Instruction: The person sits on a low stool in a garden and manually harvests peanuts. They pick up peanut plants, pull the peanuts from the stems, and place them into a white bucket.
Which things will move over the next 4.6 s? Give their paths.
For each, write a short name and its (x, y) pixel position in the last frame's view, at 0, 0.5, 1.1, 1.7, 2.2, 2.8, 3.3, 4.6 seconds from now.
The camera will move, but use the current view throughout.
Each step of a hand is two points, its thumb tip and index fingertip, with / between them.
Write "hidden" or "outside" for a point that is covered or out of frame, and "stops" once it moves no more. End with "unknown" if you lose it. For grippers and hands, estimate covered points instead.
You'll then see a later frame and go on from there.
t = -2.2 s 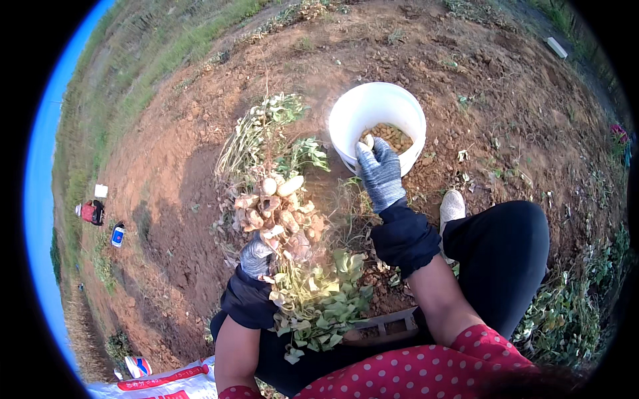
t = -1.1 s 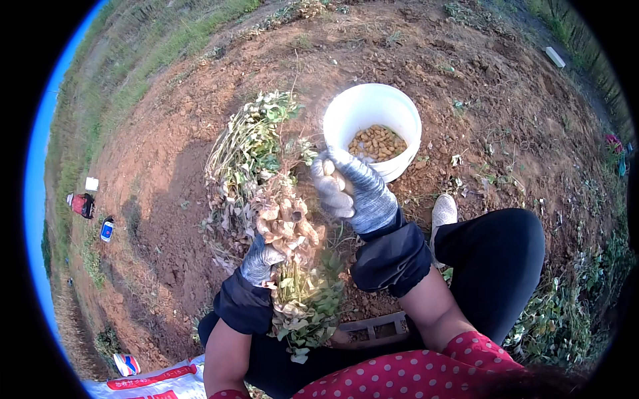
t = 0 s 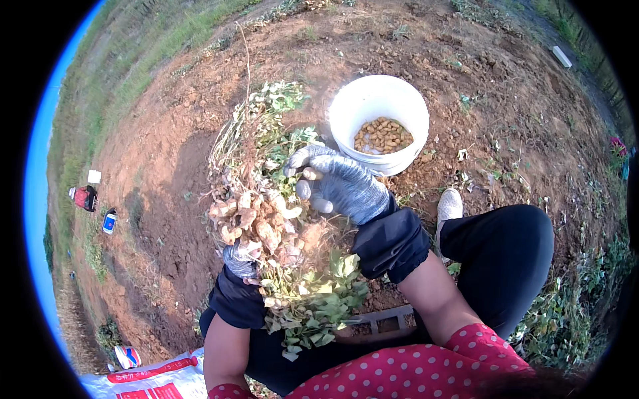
leafy peanut plant with long root: (282, 261) (280, 263) (278, 267) (271, 270) (284, 261) (290, 249) (295, 250) (301, 255)
left hand: (249, 245)/(271, 199) (253, 242)/(268, 196) (234, 233)/(243, 204) (223, 243)/(245, 202) (263, 236)/(266, 208) (274, 208)/(278, 189) (278, 210)/(280, 186) (298, 211)/(287, 189)
right hand: (319, 158)/(297, 163) (276, 208)/(281, 204) (347, 116)/(344, 117) (281, 229)/(261, 212) (312, 147)/(310, 151) (273, 208)/(270, 187) (286, 190)/(290, 179) (282, 191)/(285, 177)

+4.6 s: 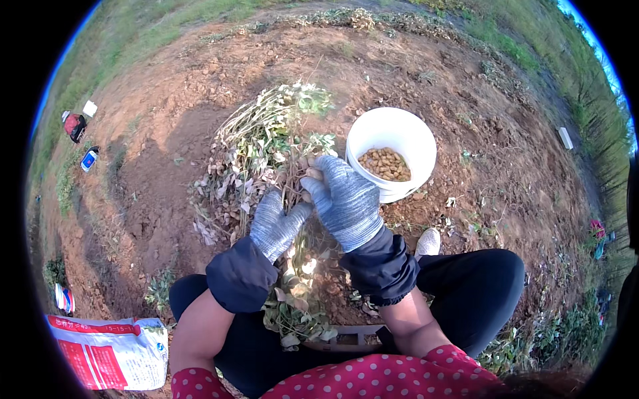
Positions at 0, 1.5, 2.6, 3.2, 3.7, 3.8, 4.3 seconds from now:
leafy peanut plant with long root: (298, 249) (291, 228) (296, 248) (295, 234) (286, 239) (286, 239) (294, 237)
left hand: (307, 206)/(302, 183) (296, 199)/(270, 178) (314, 208)/(316, 191) (302, 192)/(307, 175) (275, 175)/(303, 170) (275, 177)/(298, 170) (281, 178)/(309, 170)
right hand: (308, 182)/(314, 170) (374, 142)/(377, 140) (307, 202)/(308, 183) (377, 160)/(392, 130) (312, 190)/(320, 162) (304, 187)/(320, 156) (318, 187)/(325, 166)

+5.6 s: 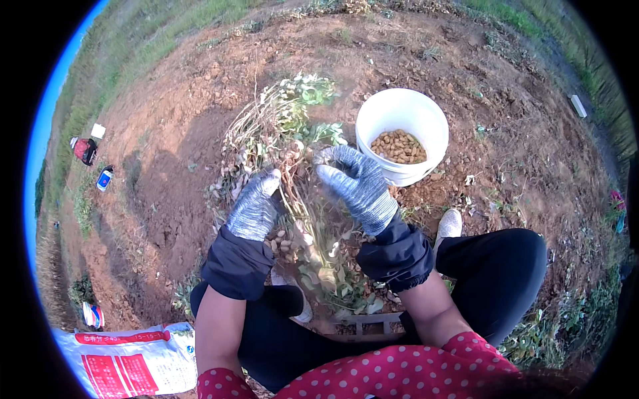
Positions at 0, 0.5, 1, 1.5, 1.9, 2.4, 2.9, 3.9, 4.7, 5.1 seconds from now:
leafy peanut plant with long root: (310, 224) (278, 215) (303, 200) (268, 184) (113, 240) hidden hidden hidden hidden hidden
peanut plant with dry brown leaves: (230, 188) (230, 188) (230, 188) (230, 188) (230, 188) (230, 188) (255, 188) (386, 176) (314, 175) (332, 177)
green-leaved peanut plant: hidden (298, 169) (298, 169) (298, 169) (298, 169) (298, 169) (298, 169) (324, 164) (314, 168) (312, 176)
left hand: (273, 171)/(285, 162) (234, 167)/(256, 157) (235, 164)/(261, 160) (218, 169)/(235, 159) (83, 245)/(82, 238) (219, 235)/(225, 217) (255, 230)/(263, 229) (291, 163)/(292, 145) (262, 163)/(268, 141) (256, 177)/(258, 143)
right hand: (321, 173)/(319, 163) (304, 226)/(300, 177) (307, 198)/(320, 178) (307, 205)/(313, 167) (334, 200)/(336, 177) (331, 210)/(331, 196) (331, 211)/(330, 198) (308, 198)/(314, 174) (301, 201)/(304, 177) (335, 182)/(331, 177)

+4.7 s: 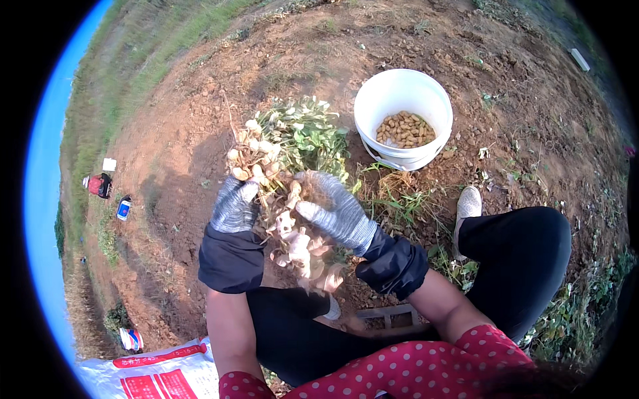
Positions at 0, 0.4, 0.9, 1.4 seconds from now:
peanut plant with dry brown leaves: (278, 199) (278, 201) (159, 199) (235, 220)
green-leaved peanut plant: (315, 170) (317, 176) (341, 209) (344, 201)
left hand: (256, 177)/(260, 152) (252, 193)/(249, 158) (110, 231)/(111, 216) (209, 185)/(210, 165)
right hand: (302, 207)/(304, 181) (339, 180)/(334, 175) (403, 198)/(405, 195) (399, 171)/(419, 169)

